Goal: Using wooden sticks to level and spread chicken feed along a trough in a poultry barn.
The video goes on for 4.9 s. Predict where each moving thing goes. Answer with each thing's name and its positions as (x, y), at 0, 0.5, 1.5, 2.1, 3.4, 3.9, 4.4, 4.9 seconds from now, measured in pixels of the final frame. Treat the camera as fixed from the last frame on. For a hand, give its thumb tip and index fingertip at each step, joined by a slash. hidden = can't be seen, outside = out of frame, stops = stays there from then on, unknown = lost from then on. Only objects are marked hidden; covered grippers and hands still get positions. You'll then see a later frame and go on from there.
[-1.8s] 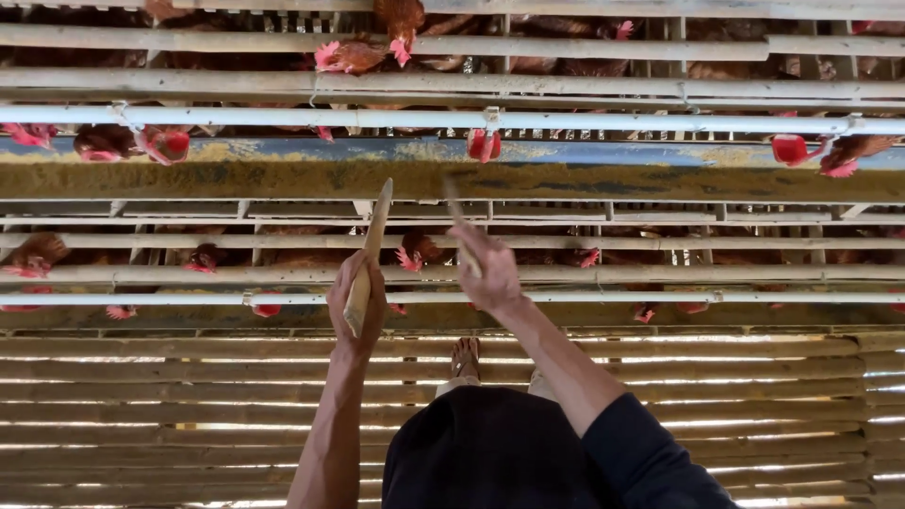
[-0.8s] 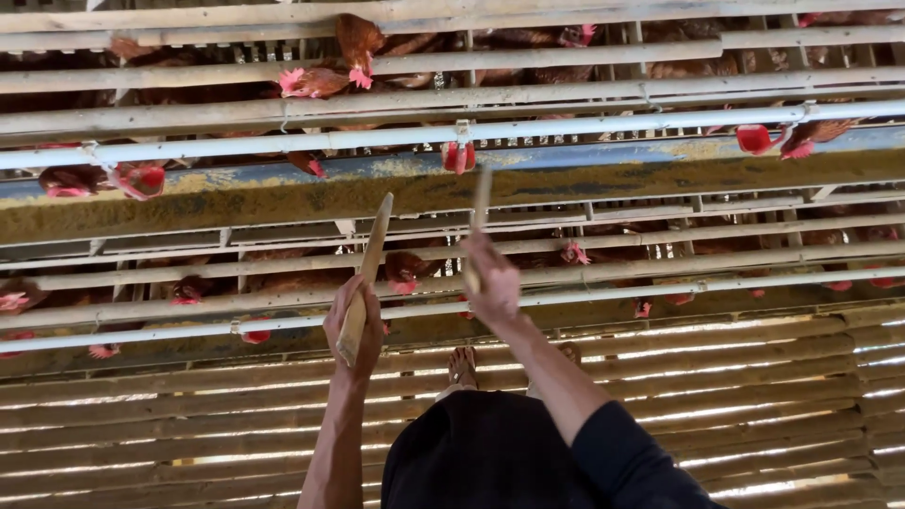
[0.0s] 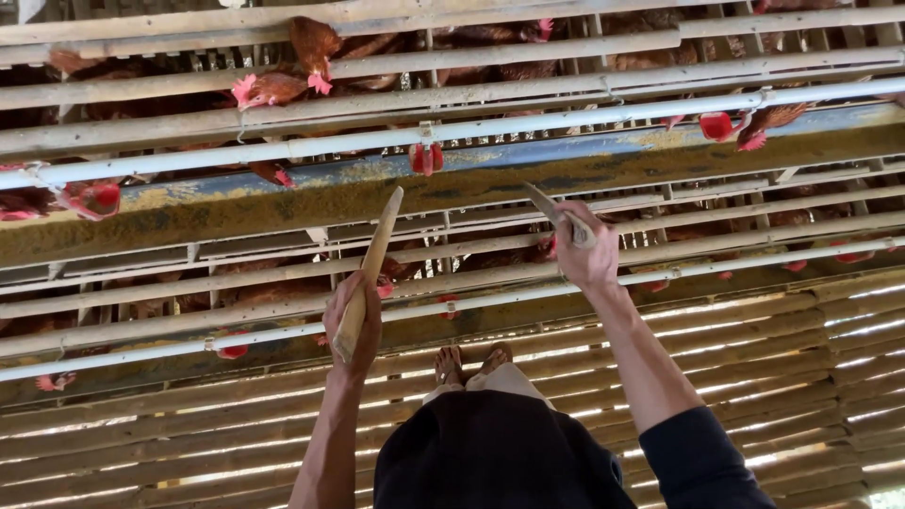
light tan wooden stick: (369, 273) (444, 245) (324, 268) (265, 274) (179, 283) (151, 307) (142, 315) (132, 323)
grayish wooden stick: (557, 213) (568, 213) (597, 231) (519, 248) (308, 254) (314, 239) (253, 243) (260, 255)
left hand: (375, 286)/(372, 273) (442, 256)/(441, 245) (322, 265)/(320, 259) (271, 278)/(273, 272) (187, 286)/(193, 277) (157, 313)/(153, 300) (151, 323)/(144, 312) (138, 333)/(132, 323)
right hand: (557, 219)/(539, 213) (575, 231)/(563, 214) (606, 256)/(598, 240) (524, 275)/(516, 257) (312, 273)/(292, 260) (316, 247)/(296, 237) (258, 267)/(231, 253) (270, 277)/(241, 261)

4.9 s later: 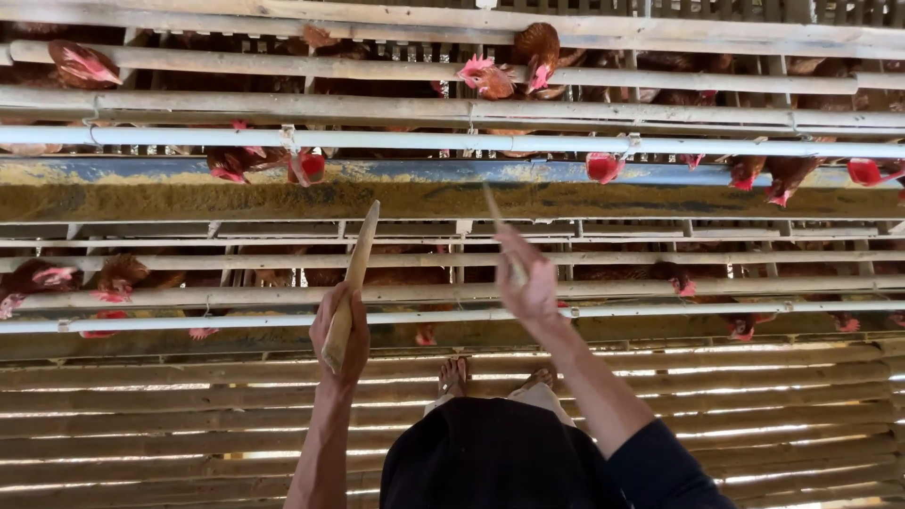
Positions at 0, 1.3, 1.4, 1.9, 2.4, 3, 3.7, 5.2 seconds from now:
light tan wooden stick: (353, 284) (444, 263) (446, 270) (456, 279) (453, 279) (365, 264) (287, 262) (256, 256)
grayish wooden stick: (503, 235) (664, 245) (649, 240) (706, 247) (663, 228) (538, 240) (423, 233) (410, 229)
left hand: (359, 295)/(353, 284) (453, 277)/(454, 263) (449, 282)/(450, 268) (459, 293)/(457, 278) (458, 293)/(457, 279) (369, 273)/(372, 260) (290, 274)/(291, 260) (266, 268)/(266, 250)
right hand: (504, 256)/(487, 238) (659, 274)/(657, 257) (637, 268)/(630, 248) (696, 259)/(688, 237) (667, 236)/(658, 223) (534, 256)/(523, 244) (426, 251)/(410, 236) (405, 260)/(387, 237)

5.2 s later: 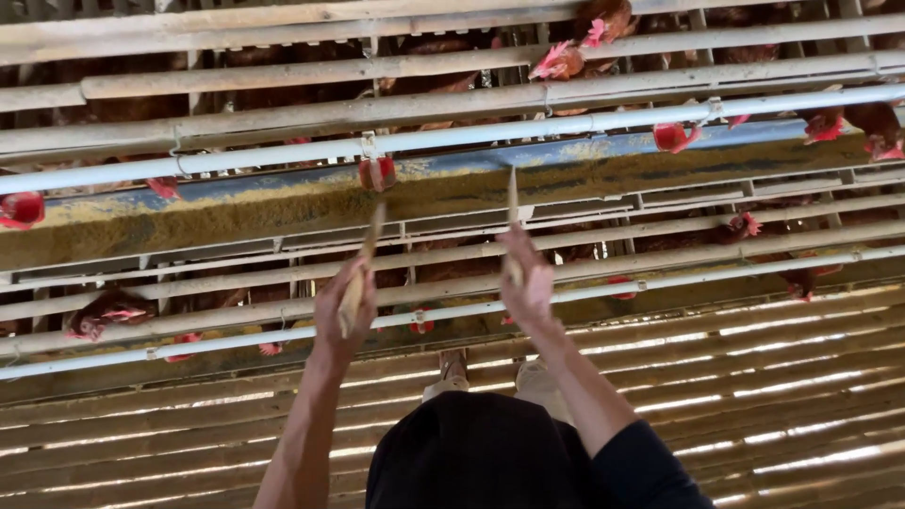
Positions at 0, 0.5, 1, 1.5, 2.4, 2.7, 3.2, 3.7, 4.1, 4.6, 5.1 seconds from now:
light tan wooden stick: (362, 269) (323, 291) (378, 266) (336, 272) (385, 271) (396, 261) (486, 237) (364, 263) (430, 242) (338, 264) (250, 274)
grayish wooden stick: (513, 225) (463, 235) (479, 245) (488, 239) (540, 233) (585, 237) (605, 255) (620, 253) (621, 254) (590, 250) (503, 231)
left hand: (372, 280)/(371, 262) (332, 303)/(328, 289) (386, 280)/(383, 263) (345, 276)/(342, 264) (388, 286)/(387, 270) (398, 272)/(397, 254) (491, 244)/(491, 231) (370, 264)/(369, 251) (429, 256)/(428, 243) (345, 277)/(341, 264) (262, 282)/(262, 268)
right hand: (510, 257)/(492, 236) (456, 278)/(438, 254) (488, 274)/(467, 257) (489, 257)/(474, 245) (548, 263)/(531, 247) (588, 262)/(578, 247) (611, 279)/(602, 267) (620, 281)/(614, 265) (621, 285)/(615, 269) (591, 279)/(584, 262) (504, 248)/(491, 235)

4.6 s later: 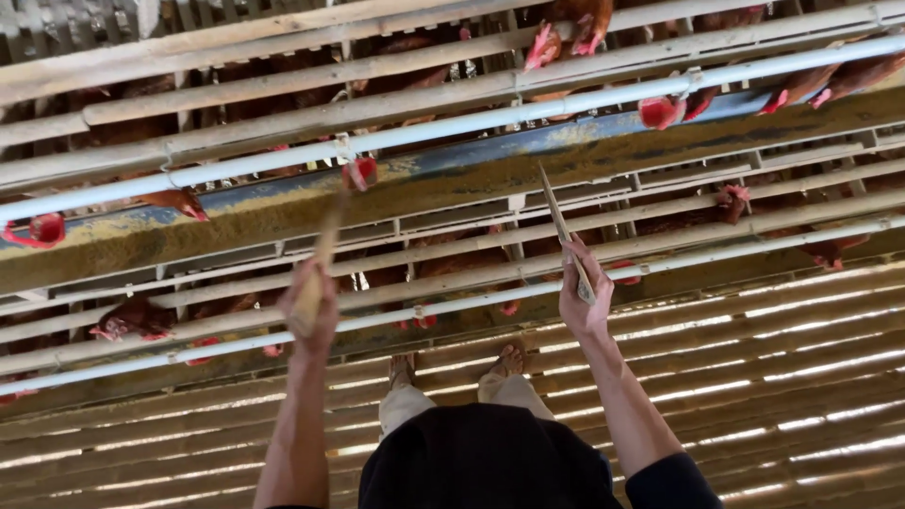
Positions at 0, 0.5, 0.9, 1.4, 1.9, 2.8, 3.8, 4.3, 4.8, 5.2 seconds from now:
light tan wooden stick: (321, 263) (238, 277) (196, 292) (209, 284) (178, 298) (200, 280) (223, 288) (325, 247) (261, 274) (202, 289)
grayish wooden stick: (566, 233) (478, 221) (303, 258) (242, 270) (258, 263) (338, 256) (326, 267) (444, 263) (436, 263) (410, 261)
left hand: (329, 276)/(323, 263) (250, 284)/(248, 271) (200, 301)/(196, 289) (210, 296)/(209, 285) (180, 310)/(177, 297) (202, 292)/(200, 277) (222, 296)/(220, 282) (324, 255)/(324, 244) (270, 284)/(270, 274) (212, 305)/(206, 289)
right hand: (569, 263)/(559, 246) (481, 237)/(467, 226) (309, 283)/(294, 268) (252, 298)/(223, 264) (260, 298)/(241, 296) (348, 284)/(328, 272) (347, 299)/(321, 286) (452, 291)/(441, 274) (442, 290)/(432, 269) (417, 289)/(404, 266)

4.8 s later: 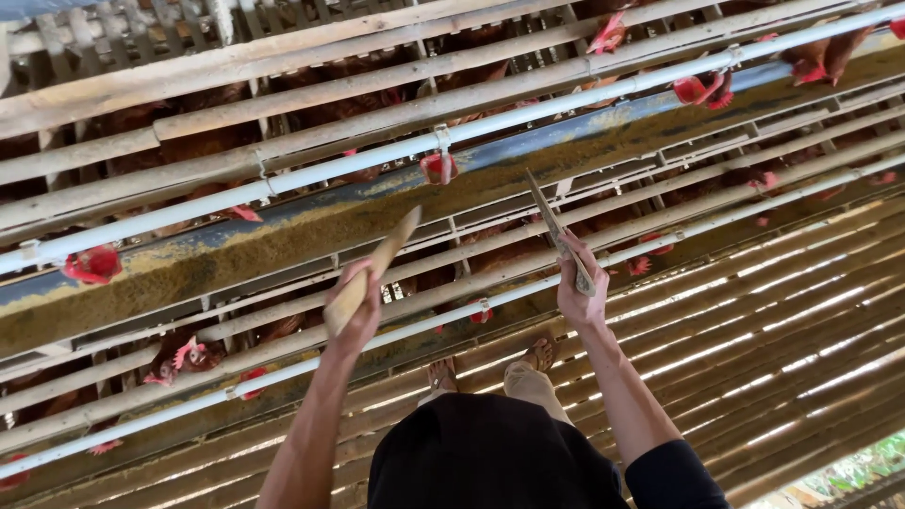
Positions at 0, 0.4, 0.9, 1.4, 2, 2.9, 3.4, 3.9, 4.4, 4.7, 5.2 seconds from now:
light tan wooden stick: (373, 270) (323, 291) (266, 315) (252, 333) (265, 315) (384, 270) (472, 240) (502, 223) (428, 261) (335, 280) (213, 312)
grayish wooden stick: (559, 233) (530, 235) (452, 245) (313, 292) (519, 244) (557, 242) (573, 245) (591, 244) (559, 222) (506, 251) (398, 277)
left hand: (383, 280)/(383, 269) (334, 307)/(329, 290) (280, 324)/(274, 307) (263, 343)/(255, 331) (277, 321)/(272, 312) (398, 275)/(397, 265) (480, 246)/(480, 236) (508, 228)/(510, 220) (433, 270)/(432, 256) (344, 291)/(341, 277) (225, 317)/(219, 304)
right hand: (568, 259)/(557, 240) (538, 262)/(526, 241) (459, 280)/(433, 263) (329, 337)/(307, 326) (526, 272)/(511, 262) (565, 272)/(558, 258) (590, 271)/(578, 259) (607, 269)/(594, 255) (566, 244)/(555, 233) (514, 281)/(503, 266) (404, 305)/(392, 294)

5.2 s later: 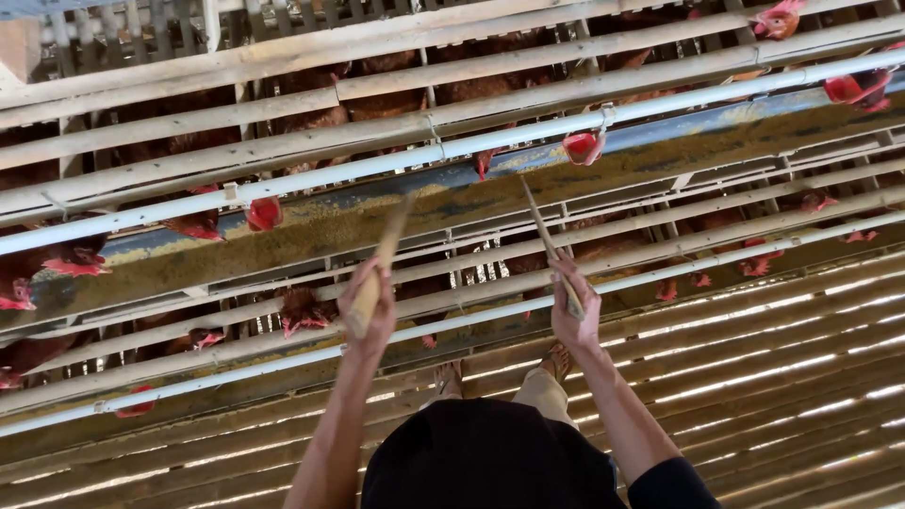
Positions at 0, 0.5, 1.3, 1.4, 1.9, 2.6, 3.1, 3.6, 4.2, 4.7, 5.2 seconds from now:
light tan wooden stick: (379, 266) (317, 290) (271, 317) (271, 322) (273, 313) (352, 290) (327, 297) (318, 307) (318, 306) (318, 312) (398, 278)
grayish wooden stick: (552, 247) (516, 255) (425, 259) (374, 274) (468, 254) (549, 242) (456, 251) (432, 257) (451, 251) (403, 270) (513, 269)
left hand: (388, 272)/(385, 259) (323, 302)/(318, 286) (283, 321)/(278, 314) (283, 325)/(275, 318) (280, 323)/(276, 312) (359, 299)/(356, 286) (335, 309)/(331, 298) (323, 317)/(319, 303) (322, 321)/(321, 305) (325, 326)/(322, 312) (398, 283)/(395, 272)
right hand: (555, 276)/(545, 263) (520, 282)/(507, 270) (422, 275)/(405, 266) (376, 284)/(352, 277) (477, 284)/(456, 270) (548, 267)/(536, 249) (459, 278)/(440, 264) (421, 259)/(419, 242) (461, 269)/(442, 253) (408, 284)/(384, 281) (522, 288)/(511, 275)

